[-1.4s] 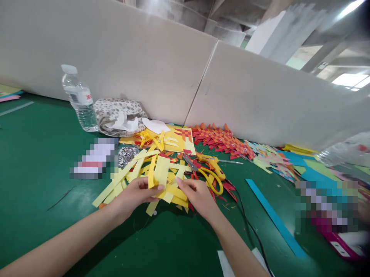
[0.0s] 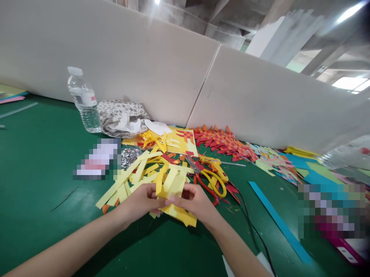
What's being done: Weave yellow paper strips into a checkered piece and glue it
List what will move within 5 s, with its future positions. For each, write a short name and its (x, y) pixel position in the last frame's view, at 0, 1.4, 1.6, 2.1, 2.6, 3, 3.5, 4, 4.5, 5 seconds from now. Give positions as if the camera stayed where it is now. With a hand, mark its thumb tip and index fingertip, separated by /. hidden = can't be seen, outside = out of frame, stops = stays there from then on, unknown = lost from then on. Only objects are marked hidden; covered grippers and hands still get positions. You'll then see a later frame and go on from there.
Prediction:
yellow woven paper piece: (173, 197) (170, 195) (168, 196) (165, 187) (165, 186) (169, 192) (165, 190) stops
left hand: (174, 205)/(172, 199) (164, 179)/(167, 183) (164, 181)/(164, 182) (159, 178)/(157, 177) (164, 181)/(161, 180) (170, 188)/(167, 191) (167, 181)/(162, 186) (164, 180)/(162, 175) (167, 183)/(165, 188) (166, 184)/(165, 187)
right hand: (172, 201)/(166, 191) (177, 207)/(168, 199) (174, 210)/(162, 202) (185, 182)/(180, 176) (178, 188)/(179, 176) (171, 200)/(174, 182) (179, 207)/(174, 218) (181, 185)/(180, 183) (173, 199)/(173, 192) (171, 206)/(167, 184)

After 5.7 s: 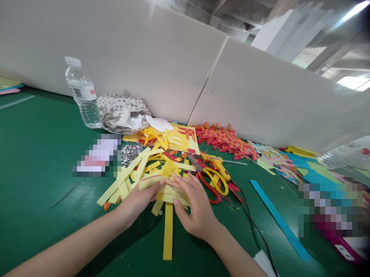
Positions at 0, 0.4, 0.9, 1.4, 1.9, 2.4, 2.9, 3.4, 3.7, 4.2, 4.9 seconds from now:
yellow woven paper piece: (169, 189) (166, 178) (165, 179) (167, 180) (165, 182) (165, 181) (165, 183) (166, 184) (170, 185) (173, 195) (173, 194)
left hand: (167, 181)/(168, 179) (157, 171)/(158, 166) (158, 170)/(157, 167) (159, 171)/(158, 168) (160, 172)/(161, 171) (161, 176)/(164, 177) (163, 176)/(165, 175) (162, 174)/(164, 173) (167, 178)/(168, 177) (171, 183)/(174, 186) (163, 192)/(179, 180)
right hand: (179, 201)/(173, 179) (179, 185)/(188, 190) (180, 185)/(183, 190) (184, 182)/(183, 184) (171, 210)/(171, 194) (160, 226)/(157, 198) (188, 205)/(167, 193) (172, 198)/(173, 191) (176, 191)/(182, 172) (179, 191)/(180, 175) (182, 185)/(186, 180)

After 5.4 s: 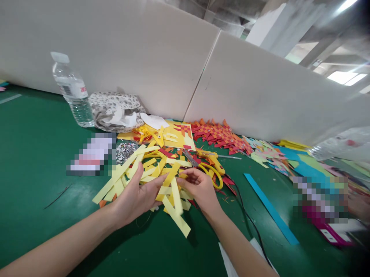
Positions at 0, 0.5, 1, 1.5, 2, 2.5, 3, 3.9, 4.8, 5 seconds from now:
yellow woven paper piece: (169, 192) (169, 193) (171, 197) (168, 194) (167, 192) (163, 192) (163, 192) (159, 175) (161, 178) (165, 179)
left hand: (160, 179)/(177, 195) (168, 182)/(172, 188) (169, 184)/(171, 184) (168, 181)/(166, 184) (171, 187)/(169, 184) (169, 181)/(161, 187) (167, 181)/(150, 190) (153, 164)/(151, 161) (157, 168)/(154, 164) (160, 170)/(158, 166)
right hand: (176, 180)/(181, 176) (173, 182)/(178, 178) (175, 180)/(180, 178) (173, 182)/(178, 177) (172, 183)/(176, 174) (170, 189)/(171, 183) (170, 194)/(169, 177) (171, 188)/(178, 164) (180, 176)/(177, 166) (170, 187)/(175, 164)

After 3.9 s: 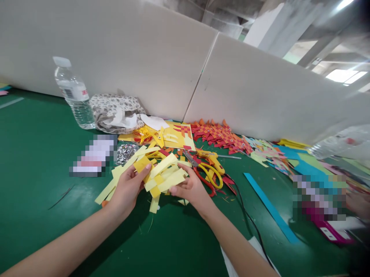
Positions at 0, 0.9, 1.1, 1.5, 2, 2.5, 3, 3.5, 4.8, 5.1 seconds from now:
yellow woven paper piece: (160, 175) (162, 178) (165, 180) (167, 183) (167, 185) (166, 194) (166, 196) (168, 185) (173, 184) (177, 190)
left hand: (154, 165)/(152, 162) (158, 169)/(155, 165) (160, 171)/(159, 167) (163, 174)/(163, 170) (165, 175)/(163, 173) (168, 182)/(166, 180) (170, 187)/(168, 180) (167, 180)/(164, 180) (168, 180)/(167, 183) (171, 190)/(171, 192)
right hand: (172, 188)/(178, 164) (181, 176)/(177, 167) (171, 187)/(175, 165) (177, 183)/(183, 163) (183, 180)/(185, 161) (173, 188)/(174, 175) (171, 191)/(173, 175) (178, 183)/(184, 166) (174, 184)/(179, 166) (175, 185)/(182, 163)

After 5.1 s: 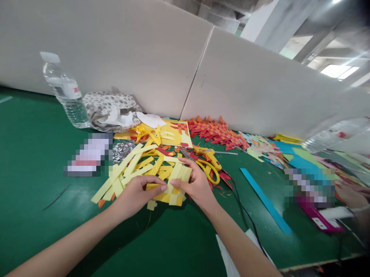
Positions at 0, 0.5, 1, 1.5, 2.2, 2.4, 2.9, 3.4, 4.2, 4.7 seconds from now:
yellow woven paper piece: (174, 186) (171, 193) (163, 193) (159, 193) (158, 191) (159, 189) (165, 189) (163, 192) (129, 159) (134, 158)
left hand: (168, 186)/(168, 189) (171, 198)/(163, 202) (169, 190)/(159, 198) (170, 189)/(151, 193) (165, 182)/(163, 182) (166, 185)/(164, 175) (167, 189)/(160, 185) (168, 195)/(164, 195) (137, 153)/(129, 158) (139, 155)/(132, 159)
right hand: (172, 181)/(179, 160) (167, 189)/(173, 162) (171, 183)/(177, 162) (169, 185)/(176, 165) (164, 195)/(168, 169) (165, 191)/(170, 170) (169, 183)/(175, 166) (164, 192)/(169, 169) (161, 192)/(152, 179) (164, 184)/(149, 182)

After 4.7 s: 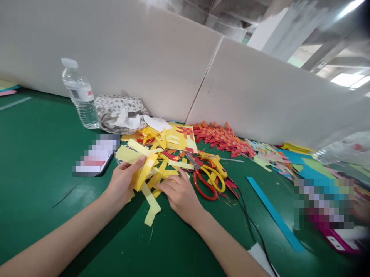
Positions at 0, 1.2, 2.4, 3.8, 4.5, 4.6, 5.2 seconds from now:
yellow woven paper piece: (140, 161) (163, 184) (172, 178) (168, 179) stops
bright yellow paper strip: (158, 192) (189, 159) (176, 202) (198, 160) (201, 158) stops
left hand: (146, 159)/(139, 162) (170, 187)/(169, 182) (175, 192)/(172, 187) (165, 179)/(156, 164) (166, 179)/(158, 167) (165, 179)/(158, 168) (166, 179)/(161, 170)
right hand: (168, 189)/(153, 186) (184, 178)/(177, 171) (180, 180)/(178, 172) (188, 181)/(185, 172) (185, 183)/(184, 165) (186, 182)/(187, 163) (174, 198)/(183, 170)

